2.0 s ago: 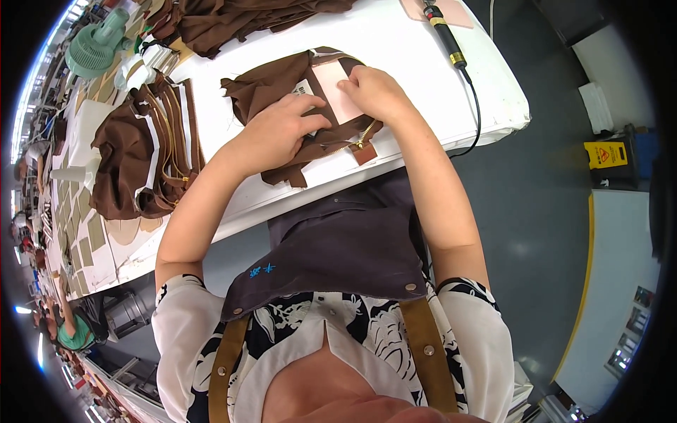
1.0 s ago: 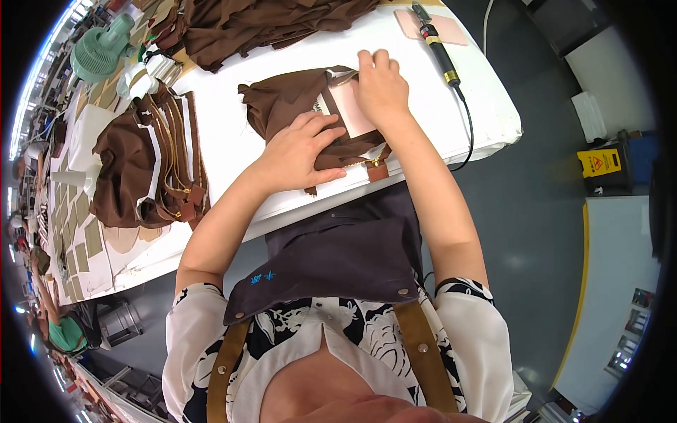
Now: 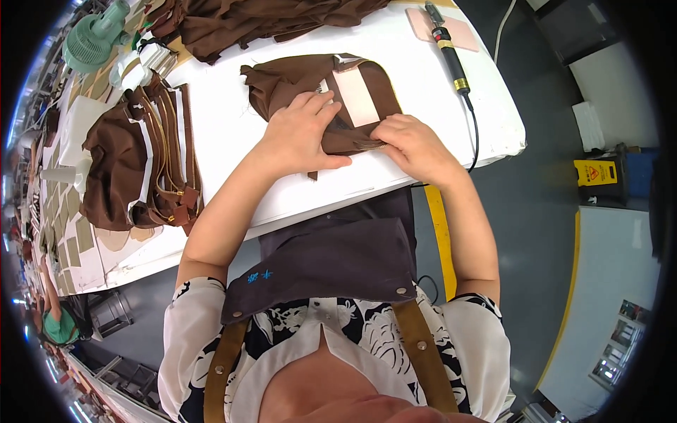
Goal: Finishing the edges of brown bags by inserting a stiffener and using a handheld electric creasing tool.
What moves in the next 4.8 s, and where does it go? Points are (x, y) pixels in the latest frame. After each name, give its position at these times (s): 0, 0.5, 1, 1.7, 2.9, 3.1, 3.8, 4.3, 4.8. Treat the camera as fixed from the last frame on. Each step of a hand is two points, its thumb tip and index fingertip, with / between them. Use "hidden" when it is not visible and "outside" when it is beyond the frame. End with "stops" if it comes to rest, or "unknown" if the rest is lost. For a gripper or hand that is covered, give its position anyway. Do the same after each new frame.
brown zippered bag lining: (320, 106) (322, 105) (321, 107) (321, 109) (309, 110) (307, 108) (311, 109) (312, 109) (316, 112)
pink stiffener card: (355, 96) (352, 89) (356, 93) (356, 97) (337, 94) (337, 94) (335, 88) stops
left hand: (343, 161)/(334, 105) (347, 164)/(342, 107) (346, 174)/(339, 149) (348, 173)/(344, 142) (318, 121)/(310, 87) (319, 122)/(311, 71) (315, 126)/(314, 82) (332, 144)/(310, 81) (330, 151)/(309, 84)
right hand: (384, 148)/(378, 137) (365, 85)/(349, 65) (349, 59)/(352, 52) (343, 60)/(350, 57) (320, 50)/(336, 35) (323, 65)/(326, 53) (338, 98)/(334, 85) (357, 147)/(346, 130) (448, 73)/(458, 59)

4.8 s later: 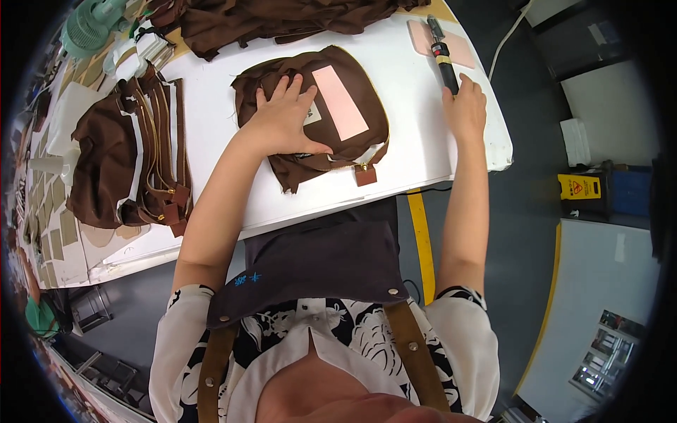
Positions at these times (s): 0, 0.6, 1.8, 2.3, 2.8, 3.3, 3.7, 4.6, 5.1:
electric creasing tool: (444, 63) (445, 102) (366, 148) (346, 104) (364, 143) (391, 180) (403, 172) (354, 125) (364, 103)
right hand: (446, 88)/(456, 75) (439, 129)/(438, 124) (375, 184)/(397, 184) (351, 135)/(373, 137) (370, 176)/(392, 179) (405, 218)/(427, 214) (424, 212)/(448, 206) (366, 158)/(390, 159) (381, 126)/(398, 141)

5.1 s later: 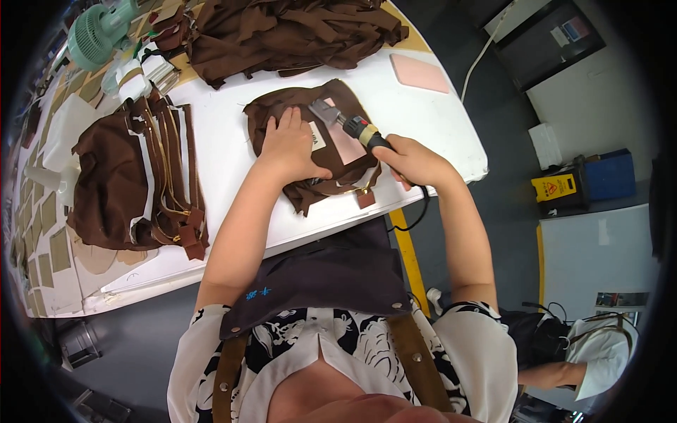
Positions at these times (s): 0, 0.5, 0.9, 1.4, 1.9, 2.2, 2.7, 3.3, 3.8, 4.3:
brown zippered bag lining: (312, 143) (316, 141) (313, 141) (316, 133) (197, 125) (100, 179) (109, 183) stops
pink stiffener card: (345, 139) (345, 139) (345, 139) (358, 122) (348, 116) (342, 123) (337, 124) stops
electric creasing tool: (361, 130) (435, 80) (435, 99) stops
left hand: (322, 178)/(300, 125) (325, 130)/(310, 110) (273, 123)/(243, 116) (272, 76)/(275, 70) (149, 53)/(145, 35) (50, 145)/(48, 119) (189, 122)/(202, 91) (315, 153)/(311, 125) unknown
right hand: (377, 150)/(390, 162) (433, 104)/(445, 102) (382, 109)/(383, 106) (340, 106)/(339, 105) (364, 94)/(350, 90) (338, 100)/(337, 100) (352, 61)/(366, 56) (363, 56)/(363, 45) (366, 62)/(362, 48) (378, 44)/(380, 39)

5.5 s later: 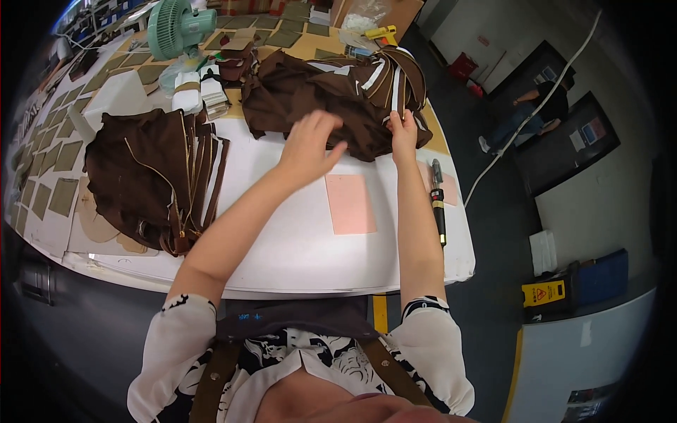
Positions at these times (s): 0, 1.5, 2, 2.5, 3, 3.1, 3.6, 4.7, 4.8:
brown zippered bag lining: hidden (341, 55) (341, 54) (399, 27) (504, 103) (412, 89) (328, 114) (292, 232) (295, 235)
pile of brown bag linings: (333, 100) (352, 111) (355, 117) (359, 172) stops
left hand: (341, 148)/(339, 126) (286, 105)/(295, 105) (345, 95)/(331, 77) (337, 102)/(322, 82) (341, 100)/(326, 80) (330, 93)/(321, 70) (231, 105)/(256, 85) (307, 183)/(302, 170) (306, 192)/(300, 180)
right hand: (392, 109)/(391, 116) (347, 67)/(351, 58) (371, 58)/(372, 52) (444, 16)/(440, 9) outside outside (416, 3)/outside (339, 196)/(348, 184) (344, 191)/(359, 182)

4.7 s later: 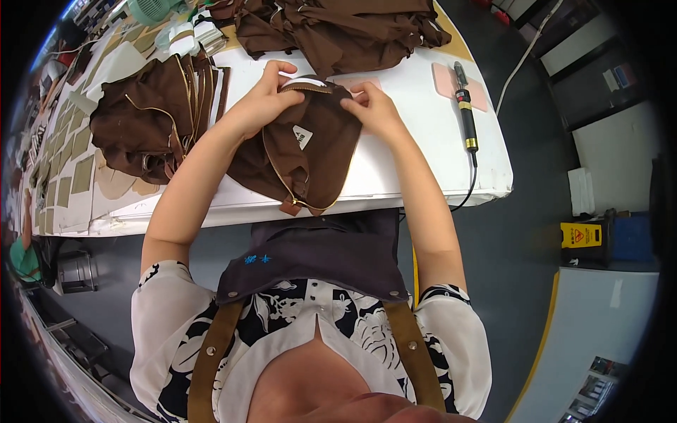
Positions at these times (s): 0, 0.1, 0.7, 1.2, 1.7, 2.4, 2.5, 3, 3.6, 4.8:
pink stiffener card: (365, 89) (367, 104) (367, 106) (377, 139) (374, 129) (369, 144) (365, 148) (365, 143) (366, 130) (361, 129)
brown zippered bag lining: (299, 143) (301, 144) (310, 148) (317, 145) (314, 139) (313, 155) (311, 158) (327, 135) (318, 133) (318, 141)
left hand: (303, 87)/(299, 77) (305, 97)/(300, 88) (320, 118)/(321, 113) (301, 98)/(308, 96) (310, 156)/(334, 135) (324, 175)/(315, 130) (330, 151)/(319, 118) (362, 75)/(364, 65) (311, 158)/(321, 147) (330, 164)/(336, 140)
right hand: (348, 102)/(358, 90) (351, 95)/(369, 87) (361, 116)/(382, 111) (395, 141)/(388, 142) (389, 126)/(394, 134) (378, 139)/(378, 145) (379, 143)/(379, 147) (370, 142)/(379, 147) (376, 131)/(381, 137) (374, 128)/(388, 129)

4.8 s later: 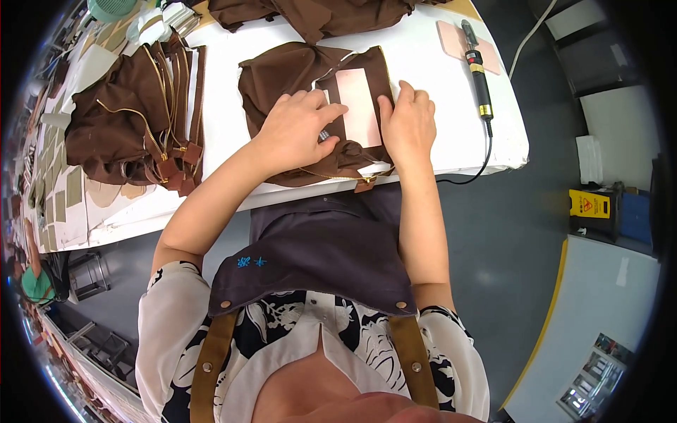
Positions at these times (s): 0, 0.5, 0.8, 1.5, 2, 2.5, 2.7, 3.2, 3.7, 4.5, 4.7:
pink stiffener card: (359, 107) (359, 107) (373, 105) (365, 103) (374, 101) (383, 97) (387, 95) stops
electric creasing tool: (478, 76) (478, 76) (478, 76) (478, 76) (478, 76) (478, 76) (478, 76) (475, 68) (464, 129) (413, 172) (413, 166)
brown zippered bag lining: (315, 114) (329, 108) (328, 112) (327, 112) (329, 108) (342, 105) (347, 103) stops
left hand: (331, 139)/(336, 112) (329, 138)/(338, 104) (324, 157)/(352, 161) (342, 143)/(338, 113) (346, 147)/(344, 113) (363, 141)/(357, 107) (368, 138)/(359, 104) (372, 143)/(360, 106) (370, 140)/(355, 107) stops
right hand: (379, 95)/(395, 96) (407, 93)/(410, 84) (377, 110)/(375, 90) (363, 105)/(366, 86) (350, 48)/(357, 54) (394, 140)/(393, 91) (408, 138)/(403, 93) (473, 91)/(483, 87) (449, 153)/(454, 157) (412, 203)/(433, 204) (413, 198)/(435, 198)

